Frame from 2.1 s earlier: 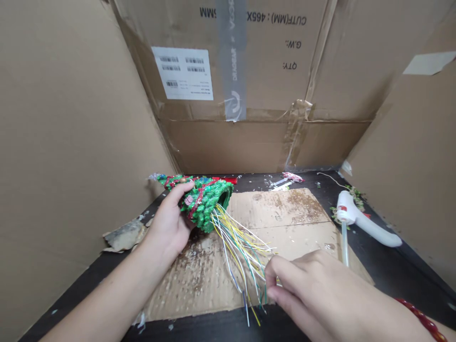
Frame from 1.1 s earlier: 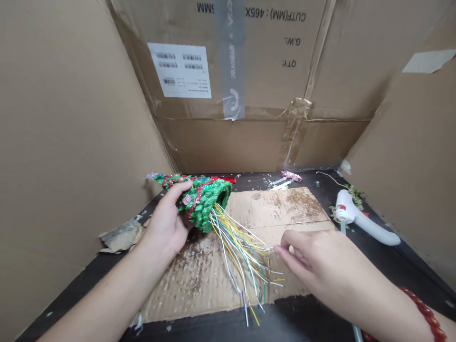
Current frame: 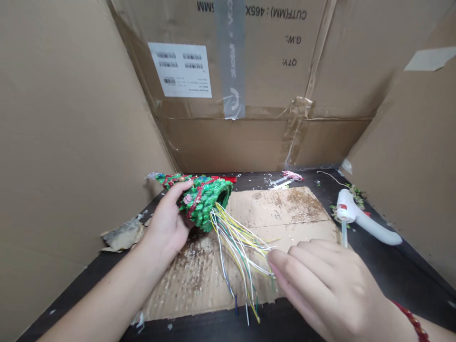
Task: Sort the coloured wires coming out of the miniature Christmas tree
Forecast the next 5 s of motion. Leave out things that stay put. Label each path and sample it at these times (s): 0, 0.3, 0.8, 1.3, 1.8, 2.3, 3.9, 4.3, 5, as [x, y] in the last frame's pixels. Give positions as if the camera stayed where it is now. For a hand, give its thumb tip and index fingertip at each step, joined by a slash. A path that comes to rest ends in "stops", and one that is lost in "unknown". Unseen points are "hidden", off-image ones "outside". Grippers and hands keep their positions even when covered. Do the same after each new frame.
right hand: [285, 273]/[278, 273] [283, 285]/[274, 283] [287, 283]/[286, 304] [284, 287]/[300, 324] outside/[228, 318] [260, 323]/[259, 328] [266, 295]/[266, 303] [265, 308]/[271, 323] unknown

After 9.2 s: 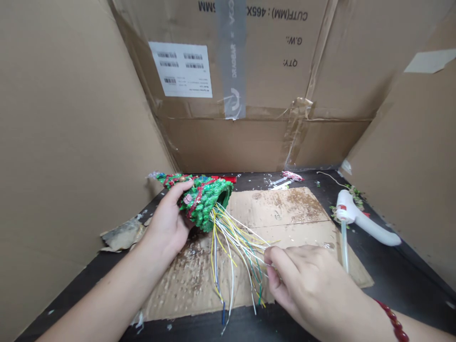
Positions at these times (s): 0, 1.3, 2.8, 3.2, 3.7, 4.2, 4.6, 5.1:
right hand: [277, 265]/[274, 273] [280, 264]/[278, 273] [275, 305]/[287, 327] [278, 272]/[283, 285] [280, 274]/[285, 281] [281, 256]/[281, 265] [281, 257]/[282, 268] [274, 271]/[275, 283]

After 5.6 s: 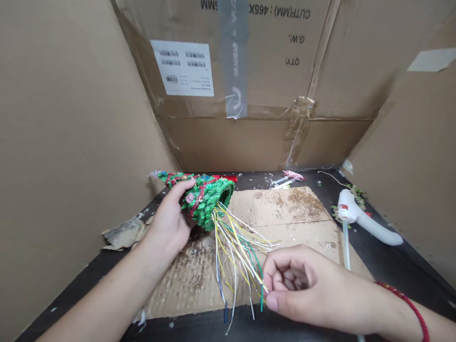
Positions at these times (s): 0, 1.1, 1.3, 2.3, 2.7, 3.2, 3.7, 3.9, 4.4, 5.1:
right hand: [265, 308]/[271, 302] [277, 279]/[276, 286] [280, 276]/[280, 287] [282, 276]/[273, 279] [279, 261]/[277, 269] [279, 261]/[278, 266] [289, 256]/[281, 270] [290, 252]/[284, 268] [278, 260]/[279, 289] [276, 261]/[285, 272]

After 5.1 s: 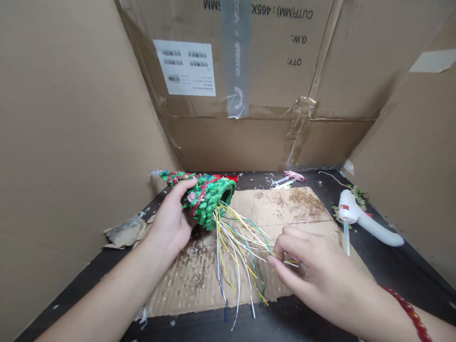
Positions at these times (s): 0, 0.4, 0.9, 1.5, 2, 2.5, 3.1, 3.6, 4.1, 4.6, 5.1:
right hand: [277, 260]/[286, 271] [279, 263]/[288, 279] [293, 250]/[289, 259] [290, 258]/[289, 262] [289, 273]/[293, 276] [291, 269]/[289, 273] [291, 262]/[298, 282] [285, 280]/[286, 282] [289, 287]/[288, 285] [287, 305]/[276, 299] [282, 309]/[266, 312]

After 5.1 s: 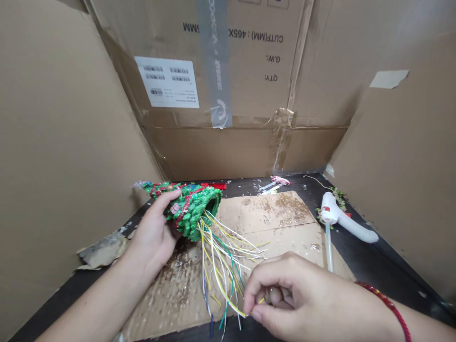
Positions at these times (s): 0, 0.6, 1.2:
right hand: [263, 319]/[248, 323] outside [261, 319]/[254, 323]

